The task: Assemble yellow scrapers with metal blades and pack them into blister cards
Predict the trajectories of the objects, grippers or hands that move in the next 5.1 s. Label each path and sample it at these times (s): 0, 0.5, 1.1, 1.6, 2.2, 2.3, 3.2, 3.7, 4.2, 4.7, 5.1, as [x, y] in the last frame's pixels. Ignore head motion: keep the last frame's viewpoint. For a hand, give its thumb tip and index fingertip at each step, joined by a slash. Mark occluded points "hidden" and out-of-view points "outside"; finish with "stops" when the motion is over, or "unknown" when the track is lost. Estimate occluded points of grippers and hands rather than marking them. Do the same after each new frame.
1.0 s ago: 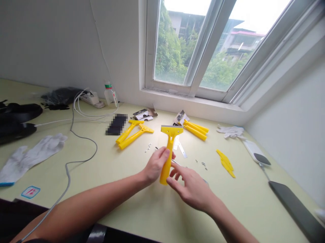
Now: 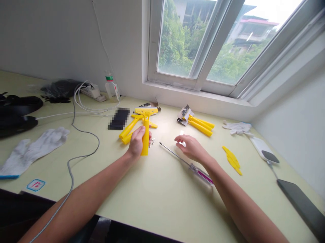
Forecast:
yellow scraper with blade: [146, 130] [143, 128] [144, 128] [175, 151] [176, 155] [176, 156] [175, 157] [174, 155] [175, 156] [169, 151] [164, 148]
left hand: [147, 127]/[151, 128] [144, 124]/[149, 126] [145, 125]/[148, 127] [174, 160]/[170, 155] [172, 164]/[169, 160] [172, 165]/[169, 161] [170, 164]/[167, 162] [171, 163]/[167, 161] [170, 163]/[172, 156] [161, 159]/[179, 151] [166, 151]/[173, 140]
right hand: [178, 143]/[175, 142] [149, 146]/[150, 146] [152, 148]/[150, 147] [194, 147]/[196, 146] [190, 152]/[191, 146] [190, 154]/[189, 149] [189, 154]/[186, 143] [189, 154]/[187, 154] [190, 154]/[193, 145] [201, 153]/[196, 146] [213, 164]/[216, 168]

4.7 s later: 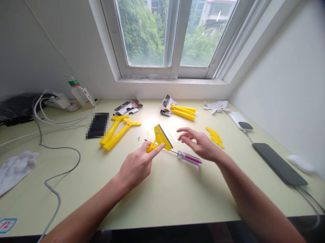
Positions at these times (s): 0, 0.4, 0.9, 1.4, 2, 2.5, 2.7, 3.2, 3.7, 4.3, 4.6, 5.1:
yellow scraper with blade: [153, 146] [147, 144] [143, 155] [149, 164] [148, 163] [148, 163] [147, 159] [140, 151] [144, 156] stops
screwdriver with clear and purple handle: [178, 154] [178, 154] [178, 154] [178, 154] [178, 154] [178, 154] [178, 154] [188, 146] [192, 138] [200, 122] [201, 121] [202, 117]
small metal screw: hidden [197, 145] hidden hidden hidden hidden [155, 134] [144, 127] [151, 131] stops
left hand: [147, 156]/[163, 144] [149, 147]/[155, 135] [149, 146]/[150, 130] [156, 154]/[159, 138] [156, 153]/[159, 139] [154, 151]/[158, 137] [152, 149]/[154, 134] [144, 141]/[144, 126] [149, 145]/[149, 130] [151, 147]/[152, 132] [150, 147]/[152, 132] [148, 147]/[151, 131]
right hand: [183, 140]/[178, 135] [198, 147]/[201, 150] [201, 147]/[198, 147] [163, 137]/[164, 137] [161, 137]/[164, 132] [159, 135]/[161, 130] [170, 136]/[168, 130] [200, 155]/[198, 145] unknown

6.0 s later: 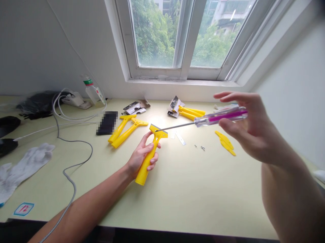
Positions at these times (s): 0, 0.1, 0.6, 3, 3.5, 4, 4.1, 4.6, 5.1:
yellow scraper with blade: [150, 154] [150, 155] [149, 153] [150, 152] [150, 152] [145, 150] [139, 145] [141, 147] [139, 144]
screwdriver with clear and purple handle: [198, 122] [201, 121] [197, 122] [196, 123] [195, 122] [194, 119] [204, 113] [177, 165] [198, 185]
left hand: [155, 144]/[154, 131] [155, 143]/[154, 131] [153, 142]/[152, 130] [154, 143]/[153, 132] [153, 143]/[153, 132] [148, 139]/[145, 128] [142, 136]/[138, 125] [145, 136]/[137, 127] [144, 134]/[137, 131]
right hand: [217, 123]/[220, 105] [223, 116]/[224, 104] [216, 119]/[217, 104] [215, 118]/[215, 103] [213, 122]/[214, 102] [217, 126]/[214, 113] [226, 128]/[226, 113] [193, 176]/[192, 164] [170, 135]/[169, 135]

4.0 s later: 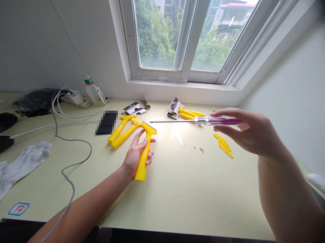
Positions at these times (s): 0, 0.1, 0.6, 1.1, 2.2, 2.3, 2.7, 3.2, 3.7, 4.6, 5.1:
yellow scraper with blade: [145, 150] [139, 145] [142, 147] [140, 144] [136, 142] [135, 143] [122, 126] [156, 146] [157, 151] [158, 151] [157, 158]
screwdriver with clear and purple handle: [197, 121] [211, 115] [184, 164] stops
cardboard packaging card: [145, 105] [145, 105] [145, 105] [145, 105] [147, 98] [147, 96] [167, 151] [171, 168] [174, 169] [174, 159] [173, 167]
left hand: [148, 140]/[145, 128] [143, 136]/[138, 125] [145, 136]/[137, 127] [145, 135]/[138, 131] [138, 131]/[131, 127] [137, 131]/[131, 127] [115, 121]/[107, 115] [159, 149]/[152, 136] [160, 159]/[157, 145] [158, 156]/[158, 144] [161, 164]/[164, 152]
right hand: [217, 128]/[214, 115] [225, 130]/[226, 116] [192, 176]/[191, 165] [170, 136]/[169, 136] [145, 101]/[148, 101] [150, 99]/[151, 100] [177, 144]/[174, 146] [180, 150]/[172, 149] [183, 146]/[177, 147] [183, 145]/[177, 141] [184, 174]/[169, 150]

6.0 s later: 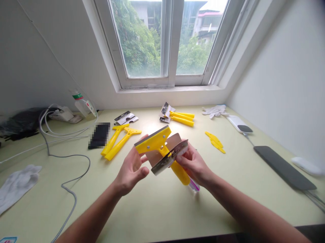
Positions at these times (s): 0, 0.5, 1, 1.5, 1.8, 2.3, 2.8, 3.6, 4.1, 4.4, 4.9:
yellow scraper with blade: [169, 156] [194, 141] [176, 119] [182, 121] [179, 120] stops
cardboard packaging card: [169, 155] [184, 120] [165, 112] [166, 114] stops
yellow scraper handle: [121, 144] [121, 144] [121, 144] [121, 144] [124, 138] [125, 132] [146, 145] [151, 151] [158, 159] [157, 161] [152, 174]
metal scraper blade: [173, 142] [173, 142] [173, 142] [173, 142] [173, 142] [173, 142] [171, 135] [170, 124] [167, 134] [168, 137] [163, 144]
left hand: [147, 169]/[150, 140] [141, 148]/[150, 145] [152, 168]/[159, 163] [130, 144]/[130, 139] [125, 144]/[126, 138] [125, 138]/[125, 132] [145, 148]/[149, 144] [150, 153]/[155, 150] [157, 162]/[162, 157] [156, 164]/[162, 160] [160, 162]/[162, 158]
right hand: [176, 157]/[174, 148] [188, 118]/[190, 112] [170, 108]/[170, 102] [170, 110]/[168, 105] [176, 108]/[173, 106] [210, 134]/[209, 132] [172, 141]/[170, 132] [174, 129]/[174, 129] [166, 136]/[165, 131] [168, 139]/[166, 139] [162, 147]/[159, 141]

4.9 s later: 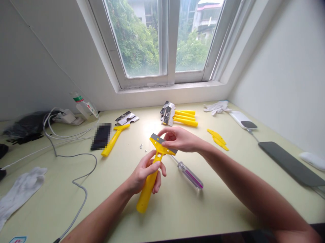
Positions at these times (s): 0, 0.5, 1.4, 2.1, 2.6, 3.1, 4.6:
yellow scraper handle: [153, 173] [147, 171] [149, 167] [134, 172] [136, 172] [137, 175] [130, 183]
metal scraper blade: [163, 143] [163, 144] [159, 142] [160, 144] [160, 143] [158, 142] [155, 148]
yellow plastic clamp plate: [215, 136] [215, 136] [214, 131] [171, 136] [168, 138] [160, 143] [154, 154]
left hand: [161, 162]/[163, 157] [161, 159]/[162, 156] [158, 155]/[160, 154] [159, 156]/[162, 154] [159, 156]/[161, 154] [161, 158]/[162, 155] [156, 151]/[158, 156]
right hand: [163, 146]/[159, 140] [161, 143]/[159, 134] [210, 131]/[214, 129] [177, 136]/[171, 126] [172, 137]/[166, 136] [164, 140]/[162, 140] [156, 152]/[156, 154]

